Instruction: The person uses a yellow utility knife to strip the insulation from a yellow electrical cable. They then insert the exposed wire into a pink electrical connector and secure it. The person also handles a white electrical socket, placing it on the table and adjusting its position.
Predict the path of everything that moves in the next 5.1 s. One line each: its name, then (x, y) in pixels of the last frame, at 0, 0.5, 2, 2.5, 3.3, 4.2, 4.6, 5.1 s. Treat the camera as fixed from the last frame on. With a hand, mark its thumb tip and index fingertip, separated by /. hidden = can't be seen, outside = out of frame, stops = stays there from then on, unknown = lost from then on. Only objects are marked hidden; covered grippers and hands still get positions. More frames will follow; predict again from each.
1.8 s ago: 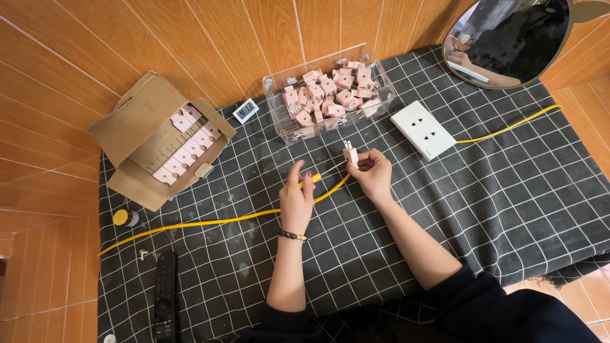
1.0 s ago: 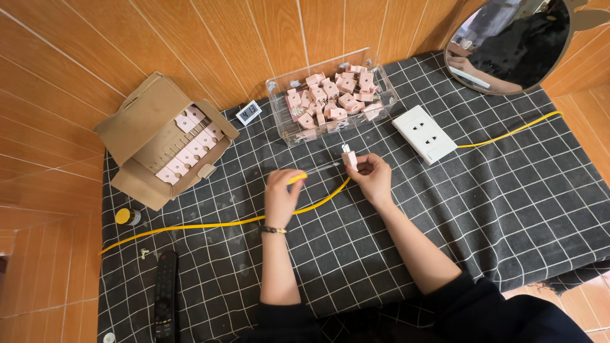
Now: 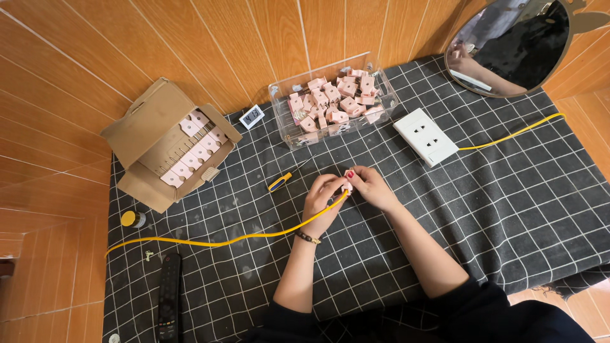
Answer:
pink plug with yellow cable: (347, 188) (327, 181) stops
white socket with yellow cord: (425, 137) (421, 135) (341, 183) stops
left hand: (348, 191)/(349, 176) (324, 173)/(321, 164) (343, 198)/(329, 163) (342, 195)/(318, 156) (343, 197)/(330, 166) (341, 194)/(319, 157) (343, 196)/(327, 164) (343, 198)/(327, 163)
right hand: (341, 168)/(343, 181) (401, 150)/(437, 123) (337, 205)/(336, 162) (338, 205)/(341, 151) (339, 203)/(337, 163) (339, 205)/(341, 153) (339, 204)/(337, 161) (339, 203)/(337, 160)

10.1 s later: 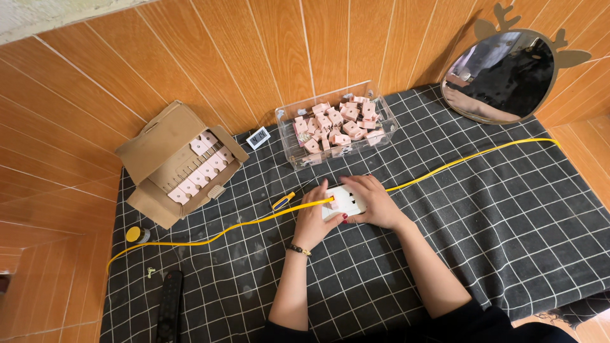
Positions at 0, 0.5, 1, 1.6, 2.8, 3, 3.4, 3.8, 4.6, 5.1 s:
pink plug with yellow cable: (333, 202) (333, 202) (333, 202) (333, 202) (333, 202) (333, 202) (333, 202) (333, 202) (342, 203) (346, 199)
left hand: (343, 215)/(326, 181) (344, 216)/(330, 186) (343, 213)/(323, 179) (343, 215)/(324, 179) (344, 215)/(327, 182) (344, 215)/(330, 184) (342, 215)/(319, 178) (346, 217)/(330, 185) (344, 205)/(342, 194) (348, 205)/(345, 190)

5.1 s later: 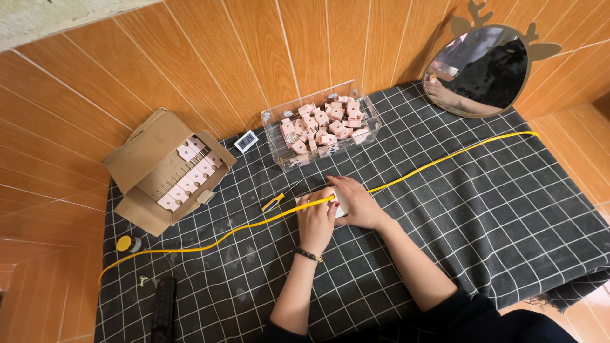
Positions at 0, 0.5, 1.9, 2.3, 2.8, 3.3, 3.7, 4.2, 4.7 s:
left hand: (336, 204)/(332, 189) (332, 214)/(314, 181) (333, 213)/(315, 181) (334, 212)/(316, 183) (334, 212)/(315, 182) (333, 212)/(314, 181) (334, 212)/(313, 179) (334, 212)/(317, 184) (333, 213)/(314, 180)

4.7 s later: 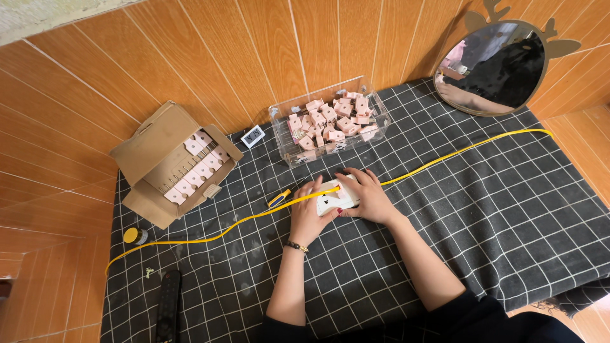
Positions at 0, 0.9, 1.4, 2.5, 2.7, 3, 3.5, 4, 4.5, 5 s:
right hand: (334, 218)/(335, 173) (334, 217)/(335, 171) (334, 218)/(338, 167) (334, 218)/(335, 172) (334, 219)/(336, 169) (335, 219)/(337, 169) (336, 218)/(340, 164) (328, 184)/(326, 160) (317, 155)/(315, 145) (338, 197)/(346, 158)

